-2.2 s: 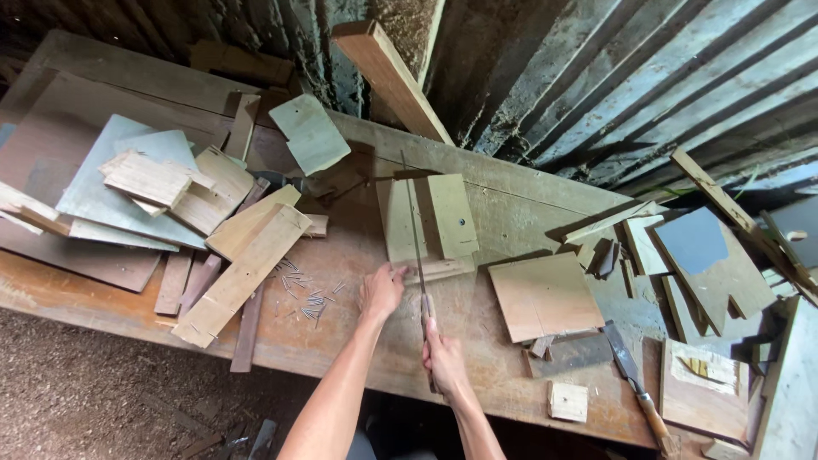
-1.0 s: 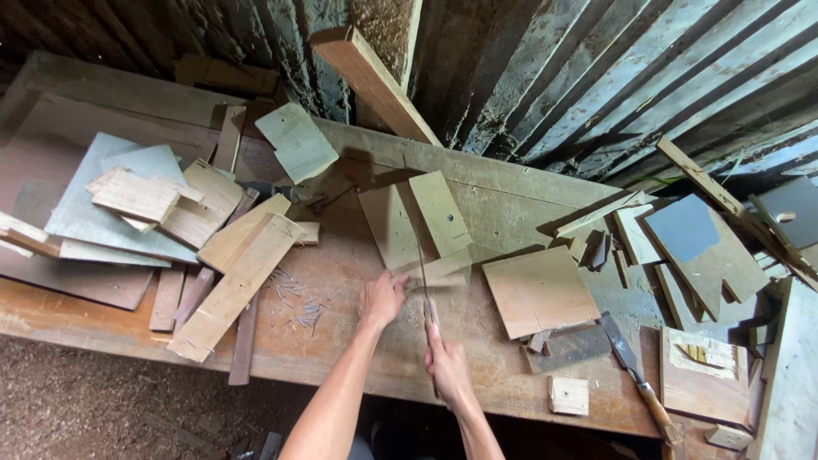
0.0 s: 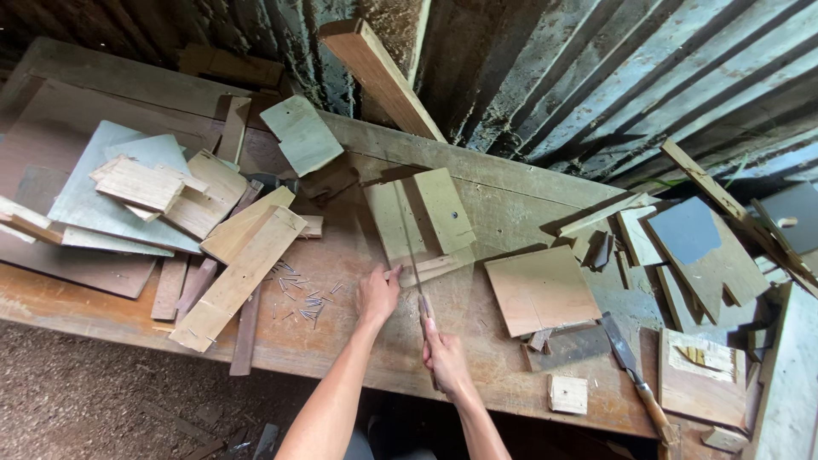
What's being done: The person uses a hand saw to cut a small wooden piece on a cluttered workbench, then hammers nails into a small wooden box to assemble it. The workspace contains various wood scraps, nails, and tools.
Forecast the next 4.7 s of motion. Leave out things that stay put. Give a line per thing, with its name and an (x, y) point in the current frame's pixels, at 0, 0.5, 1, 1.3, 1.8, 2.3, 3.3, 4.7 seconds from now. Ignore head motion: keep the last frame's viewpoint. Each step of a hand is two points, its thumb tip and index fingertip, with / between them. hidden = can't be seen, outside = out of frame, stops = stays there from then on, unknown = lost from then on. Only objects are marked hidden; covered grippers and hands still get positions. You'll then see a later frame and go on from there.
hand saw: (419, 284) (423, 281) (426, 283) (431, 301) (426, 289) (421, 277) stops
left hand: (398, 266)/(389, 274) (403, 270)/(397, 267) (403, 271)/(396, 273) (406, 268)/(398, 268) (408, 264)/(402, 267) (392, 237)/(387, 260) (383, 237)/(387, 256) (393, 272)/(399, 257)

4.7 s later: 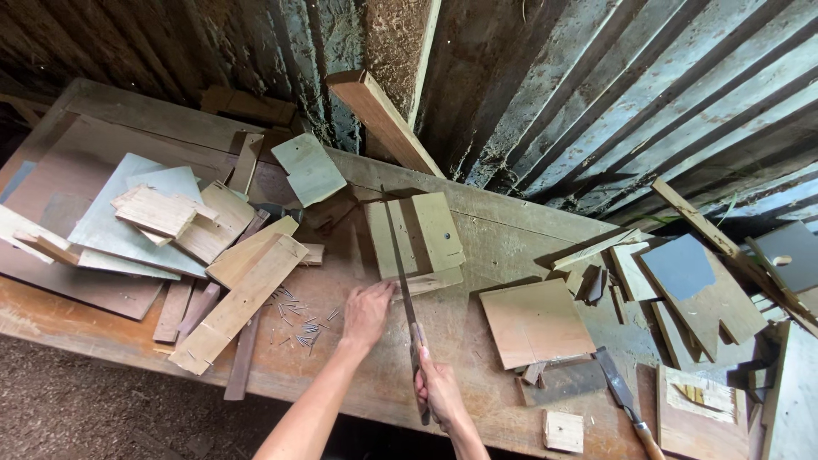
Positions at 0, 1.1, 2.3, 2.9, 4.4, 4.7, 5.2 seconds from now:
hand saw: (408, 304) (399, 300) (404, 282) (401, 285) (410, 296) stops
left hand: (384, 296)/(391, 282) (385, 288)/(377, 291) (384, 282)/(377, 290) (386, 282)/(379, 286) (392, 282)/(380, 281) (392, 286)/(385, 286) (380, 274)/(370, 279)
right hand: (424, 349)/(420, 385) (413, 339)/(412, 379) (422, 320)/(421, 359) (412, 324)/(408, 362) (417, 332)/(412, 370) (414, 333)/(410, 370) (424, 337)/(421, 375)

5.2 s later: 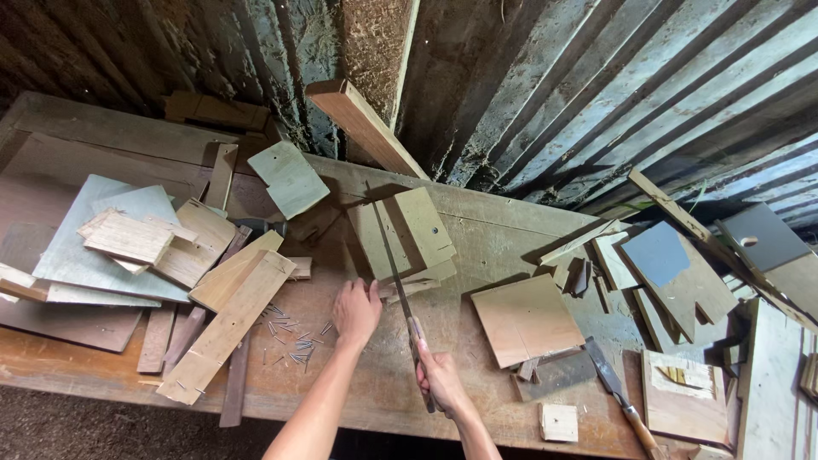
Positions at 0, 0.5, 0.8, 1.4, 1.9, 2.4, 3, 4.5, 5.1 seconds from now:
left hand: (374, 281)/(364, 286) (371, 267)/(368, 280) (375, 274)/(373, 289) (366, 268)/(369, 287) (386, 314)/(384, 291) (379, 301)/(391, 283) (385, 301)/(386, 292) (383, 284)/(371, 291) (394, 288)/(380, 292)
right hand: (422, 342)/(422, 379) (424, 339)/(424, 376) (418, 333)/(419, 372) (427, 343)/(430, 380) (434, 343)/(436, 380) (434, 335)/(438, 371) (422, 334)/(425, 371) (423, 329)/(429, 368) (427, 327)/(431, 365)

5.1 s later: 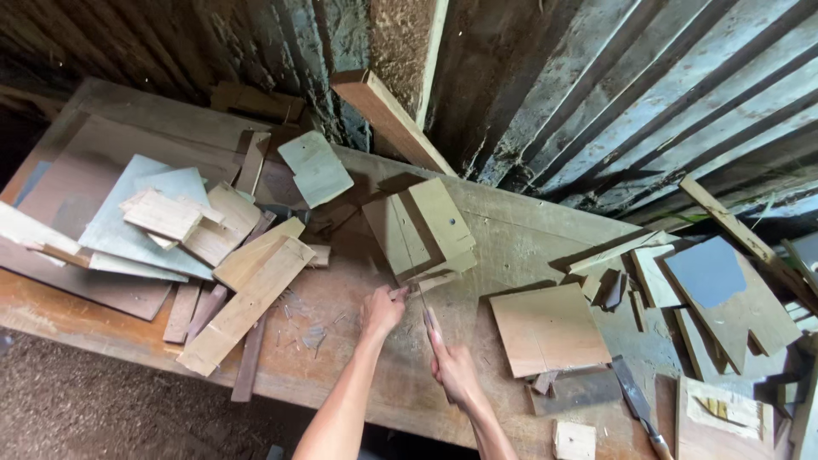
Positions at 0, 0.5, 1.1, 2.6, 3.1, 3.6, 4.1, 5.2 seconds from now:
hand saw: (422, 296) (430, 295) (429, 293) (433, 291) (431, 297) (436, 292) (459, 305) (428, 295)
left hand: (405, 287)/(392, 289) (412, 288)/(398, 289) (413, 296)/(399, 299) (415, 290)/(399, 297) (417, 294)/(402, 299) (418, 292)/(405, 299) (402, 291)/(401, 289) (388, 259)/(391, 283)
right hand: (432, 328)/(434, 368) (445, 327)/(446, 367) (440, 332)/(441, 371) (448, 331)/(449, 368) (443, 329)/(446, 367) (448, 335)/(452, 373) (481, 351)/(482, 391) (439, 330)/(442, 370)

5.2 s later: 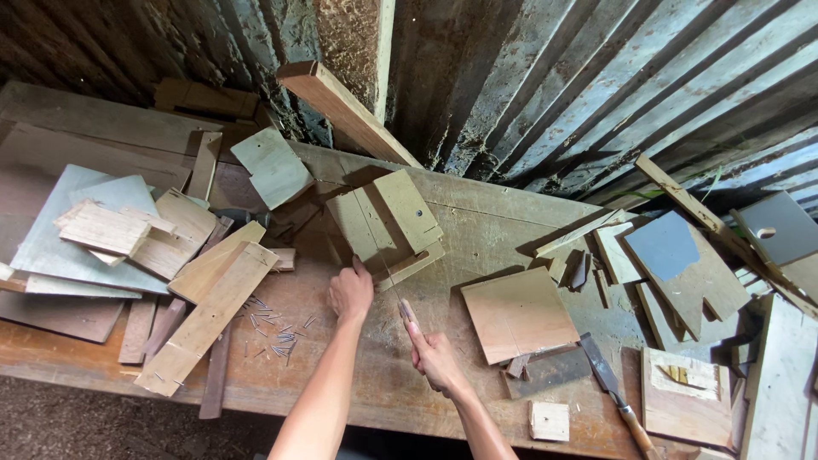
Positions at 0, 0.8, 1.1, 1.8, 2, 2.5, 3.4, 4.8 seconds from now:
hand saw: (397, 291) (398, 295) (402, 291) (395, 310) (388, 324) (378, 323) (378, 342) (373, 386)
small reddish wooden strip: (404, 264) (411, 274) (414, 274) (412, 290) (398, 304) (398, 301) (389, 325) (392, 357)
left hand: (356, 257)/(361, 281) (364, 309)/(367, 270) (373, 305)/(376, 273) (378, 311)/(376, 294) (367, 330)/(366, 317) (362, 324)/(363, 313) (357, 348)/(355, 339) (367, 371)/(322, 353)
right hand: (411, 326)/(416, 366) (411, 328)/(416, 366) (417, 324)/(419, 363) (416, 345)/(422, 384) (417, 368)/(423, 407) (412, 364)/(424, 400) (400, 389)/(402, 429) (389, 436)/outside

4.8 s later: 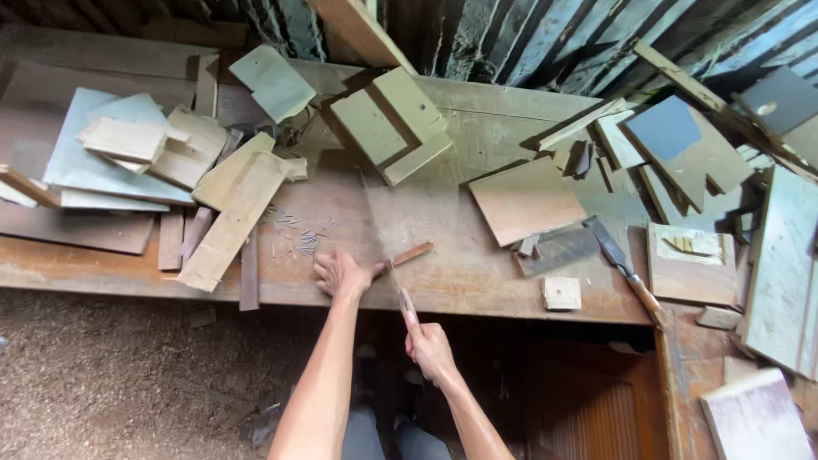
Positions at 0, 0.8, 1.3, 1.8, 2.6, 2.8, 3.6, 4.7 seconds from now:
left hand: (386, 268)/(342, 257) (384, 267)/(316, 233) (385, 264)/(317, 227) (378, 258)/(314, 225) (380, 259)/(313, 223) (382, 261)/(315, 226) (384, 257)/(322, 219) (387, 260)/(328, 219)

